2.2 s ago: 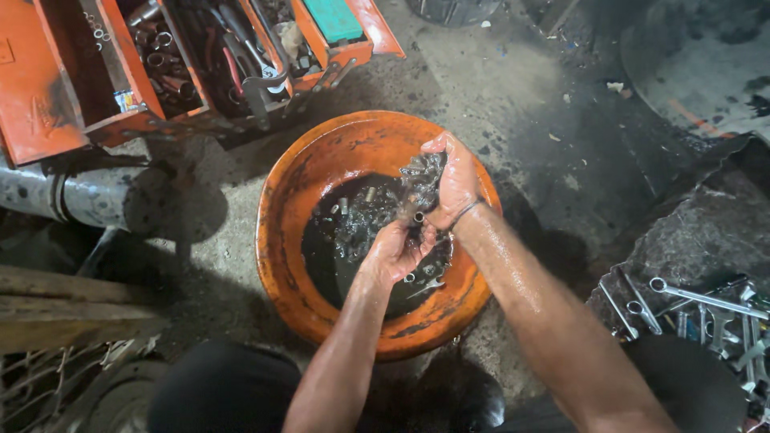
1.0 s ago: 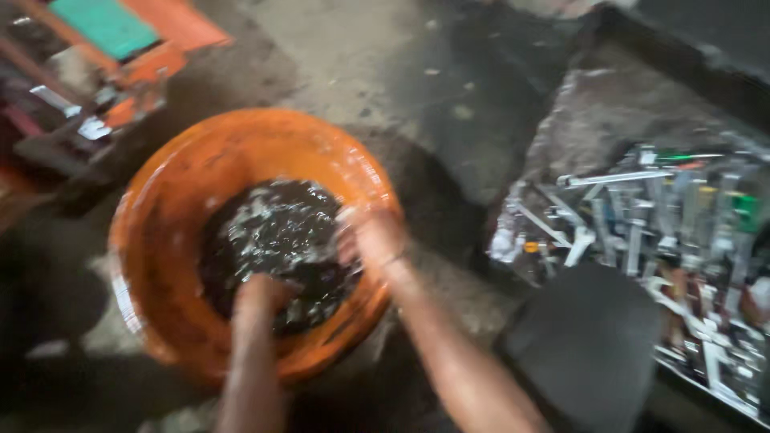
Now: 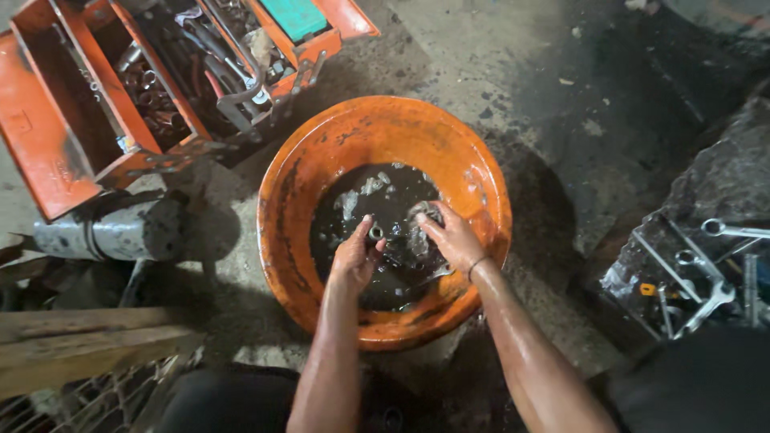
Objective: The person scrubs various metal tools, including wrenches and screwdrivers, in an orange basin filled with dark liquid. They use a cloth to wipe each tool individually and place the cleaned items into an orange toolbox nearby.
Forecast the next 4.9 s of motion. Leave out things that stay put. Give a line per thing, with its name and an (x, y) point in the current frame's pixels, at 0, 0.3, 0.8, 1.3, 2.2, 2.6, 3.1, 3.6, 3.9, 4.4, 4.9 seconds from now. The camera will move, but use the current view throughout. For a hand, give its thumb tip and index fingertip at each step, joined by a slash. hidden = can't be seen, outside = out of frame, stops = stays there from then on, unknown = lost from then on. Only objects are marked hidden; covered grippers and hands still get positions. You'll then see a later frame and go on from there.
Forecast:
wet gray cloth: (419, 231) (384, 219) (397, 237) (425, 240) (423, 238) (416, 249) (424, 231) (403, 216) (446, 210) (433, 219) (434, 225)
green-handled screwdriver: hidden hidden hidden hidden hidden (367, 235) (377, 229) (389, 223) (377, 223) (367, 231) (368, 231)
metal socket: (375, 232) (384, 229) (401, 222) (421, 215) hidden hidden hidden hidden hidden hidden hidden
left hand: (368, 222)/(373, 229) (398, 230)/(405, 231) (379, 219)/(391, 230) (431, 221)/(421, 219) (380, 255)/(362, 241) (376, 242)/(367, 243) (411, 268)/(404, 253) (397, 224)/(406, 231) (394, 230)/(399, 227) (369, 218)/(379, 214) (389, 226)/(387, 228)
right hand: (417, 222)/(415, 215) (379, 220)/(385, 210) (404, 235)/(403, 216) (440, 201)/(422, 214) (739, 199)/(724, 190) (423, 250)/(420, 240) (427, 245)/(422, 228) (411, 220)/(416, 205) (438, 215)/(447, 213) (436, 225)/(435, 216) (427, 225)/(437, 225)

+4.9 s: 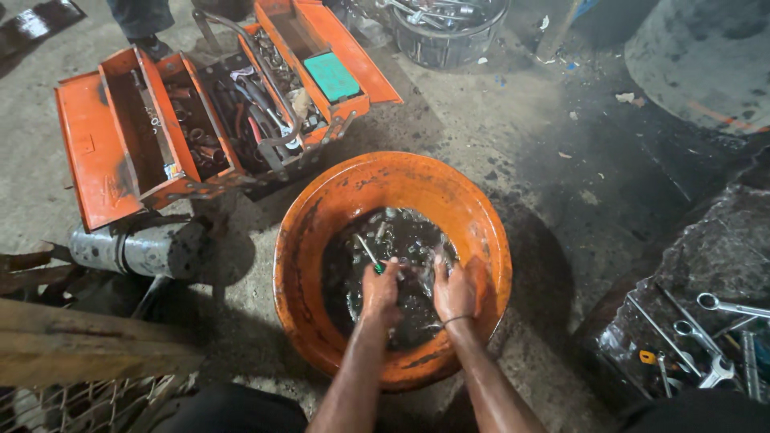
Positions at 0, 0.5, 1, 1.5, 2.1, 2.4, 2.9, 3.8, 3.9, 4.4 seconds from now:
wet gray cloth: (436, 265) (441, 280) (427, 287) (410, 297) (424, 287) (414, 248) (419, 272) (414, 257) (414, 255) (411, 247)
green-handled screwdriver: (375, 263) (400, 260) (379, 265) (370, 298) (352, 243) (395, 262) (375, 256) (402, 281) (412, 269) (452, 247)
left hand: (395, 259)/(393, 262) (414, 265)/(413, 267) (382, 254)/(394, 262) (375, 272)/(377, 278) (369, 240)/(362, 240) (399, 242)/(406, 251) (378, 224)/(389, 235) (380, 252)/(379, 262) (391, 270)/(387, 283) (377, 237)/(380, 244)
right hand: (430, 261)/(439, 263) (453, 259)/(448, 261) (733, 289)/(687, 268) (423, 293)/(418, 279) (421, 289)/(423, 276) (413, 256)/(418, 238) (413, 278)/(417, 269) (414, 290)/(421, 283) (412, 284)/(416, 276) (445, 263)/(451, 263)

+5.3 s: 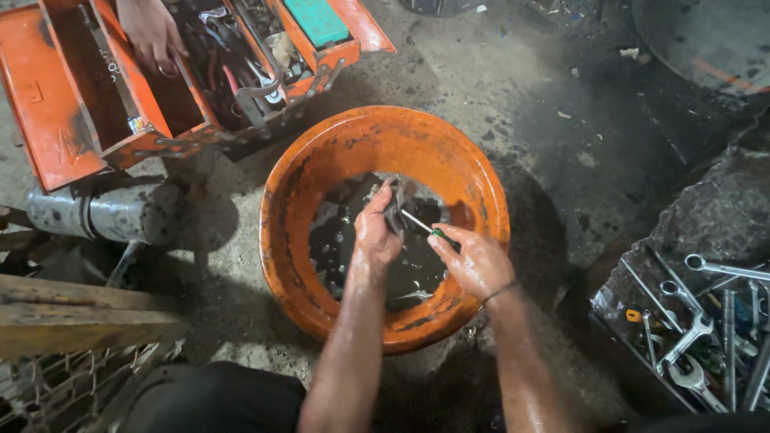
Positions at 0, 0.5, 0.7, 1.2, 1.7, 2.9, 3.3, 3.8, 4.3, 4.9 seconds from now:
wet gray cloth: (393, 207) (381, 204) (369, 199) (402, 213) (402, 218) (401, 255) (416, 239) (379, 191) (455, 225) (458, 225)
green-handled screwdriver: (432, 232) (399, 241) (409, 233) (408, 235) hidden hidden hidden (425, 242) (483, 219) (474, 212)
metal socket: hidden hidden hidden hidden hidden (403, 200) (364, 200) hidden hidden hidden
left hand: (381, 188)/(393, 176) (345, 188)/(371, 190) (339, 183)/(361, 183) (371, 184)/(390, 193) (385, 171)/(398, 195) (405, 195)/(416, 184) (346, 175)/(361, 177) (379, 192)/(385, 200) (442, 197)/(438, 208) (431, 187)/(432, 167)
right hand: (432, 238)/(438, 226) (398, 245)/(404, 232) (402, 244)/(408, 230) (411, 232)/(409, 242) (402, 234)/(407, 218) (419, 231)/(418, 255) (431, 236)/(421, 250) (423, 241)/(433, 231) (463, 224)/(464, 220) (446, 229)/(459, 212)

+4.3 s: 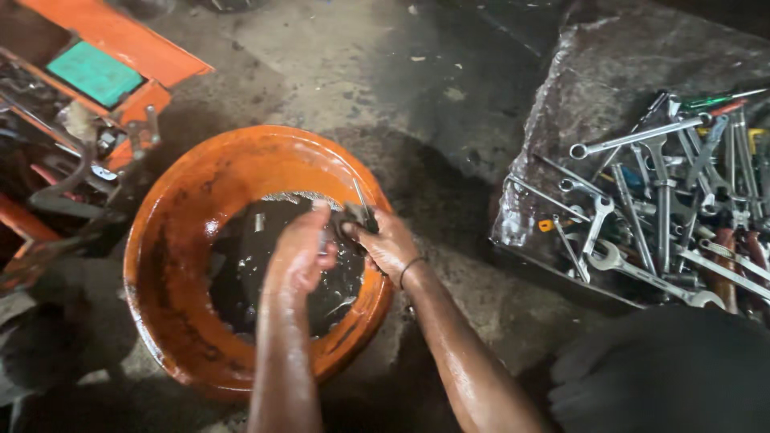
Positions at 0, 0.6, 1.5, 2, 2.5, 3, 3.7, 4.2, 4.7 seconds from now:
wet gray cloth: (343, 229) (352, 223) (325, 239) (298, 265) (286, 275) (315, 295) (317, 275) (328, 262) (337, 249)
green-handled screwdriver: (366, 210) (362, 204) (332, 222) (301, 247) (298, 254) (313, 263) (330, 266) (303, 278) (340, 245)
small open-end wrench: hidden hidden (254, 281) (272, 271) (257, 284) (239, 258) (229, 242) (408, 174) (572, 169)
left hand: (316, 208)/(322, 218) (299, 204)/(294, 183) (283, 292)/(289, 292) (291, 273)/(300, 266) (265, 267)/(287, 268) (264, 260)/(273, 262) (264, 252)/(265, 251) (419, 198)/(415, 211) (288, 215)/(273, 205)
right hand: (346, 227)/(350, 219) (341, 234)/(350, 209) (333, 243)/(337, 228) (297, 268)/(299, 255) (293, 271)/(288, 260) (299, 281)/(291, 277) (313, 280)/(315, 272) (338, 277)/(343, 266) (336, 264)/(345, 245)

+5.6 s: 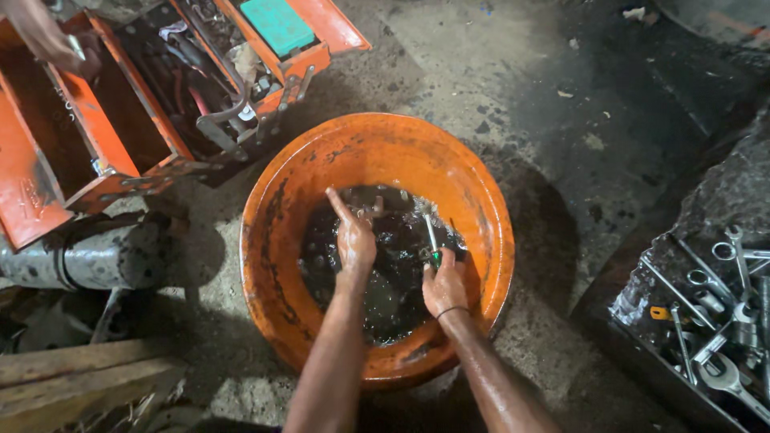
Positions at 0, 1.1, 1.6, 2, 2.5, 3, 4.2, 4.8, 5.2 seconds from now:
wet gray cloth: (430, 256) (458, 244) (423, 240) (422, 259) (444, 251) (428, 233) (431, 251) (412, 224) (410, 256)
green-handled screwdriver: (434, 249) (472, 232) (428, 240) (443, 225) (469, 232) (452, 229) (475, 224) (429, 239) (424, 233)
thin yellow stick tool: hidden (392, 237) (391, 219) (385, 220) (386, 233) (395, 239) (381, 257) (368, 255) (356, 253)
metal socket: hidden (408, 220) (404, 218) (414, 226) (397, 205) (415, 225) hidden hidden hidden
metal socket: hidden hidden hidden hidden hidden hidden hidden (361, 269) (365, 235)
left hand: (359, 219)/(329, 189) (394, 208)/(405, 213) (405, 216)/(413, 221) (405, 218)/(411, 217) (379, 192)/(391, 209) (410, 209)/(410, 221) (374, 267)/(369, 263) (366, 267)/(364, 270) (353, 218)/(366, 231)
right hand: (425, 265)/(441, 250) (449, 229)/(451, 225) (418, 247)/(423, 226) (428, 230)/(421, 228) (447, 233)/(443, 229) (435, 229)/(445, 224) (450, 220)/(456, 226) (409, 245)/(416, 234) (404, 255)/(401, 230)

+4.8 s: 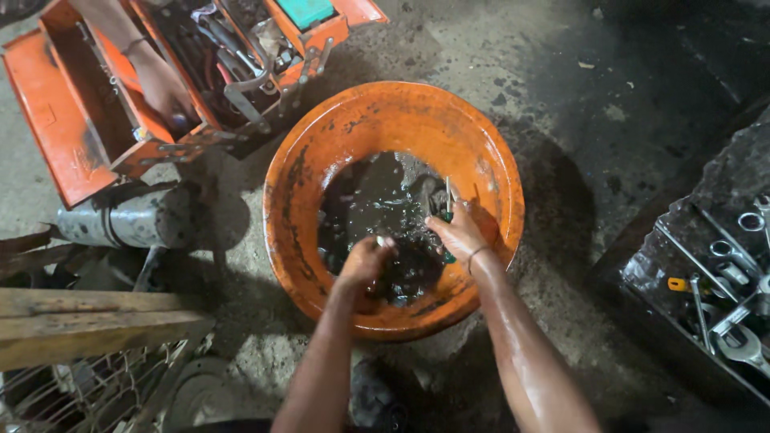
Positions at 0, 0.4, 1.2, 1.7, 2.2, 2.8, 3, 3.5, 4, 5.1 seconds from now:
wet gray cloth: (433, 198) (426, 223) (444, 206) (426, 221) (404, 208) (426, 226) (430, 179) (421, 211) hidden (415, 195)
green-handled screwdriver: (450, 214) (441, 202) (461, 213) (451, 234) (479, 227) (461, 220) (446, 202) (448, 198) (409, 198) hidden
thin yellow stick tool: (388, 227) (376, 222) (408, 197) (375, 192) (308, 197) (349, 213) (361, 218) (385, 215) (407, 230) (387, 182)
metal socket: (383, 242) (386, 205) (427, 202) hidden hidden hidden hidden hidden hidden hidden
left hand: (387, 240)/(385, 243) (375, 187)/(387, 202) (425, 203)/(421, 200) (398, 196)/(401, 211) (334, 185)/(336, 188) (372, 213)/(380, 218) (381, 223)/(383, 237) (403, 212)/(411, 221) (413, 216)/(422, 219) (402, 184)/(417, 189)
right hand: (430, 219)/(437, 209) (421, 222)/(420, 199) (436, 208)/(429, 205) (439, 202)/(430, 194) (452, 208)/(455, 215) (440, 191)/(439, 198) (418, 189)/(418, 172) (437, 203)/(445, 205) (397, 214)/(395, 214) (425, 215)/(434, 214)

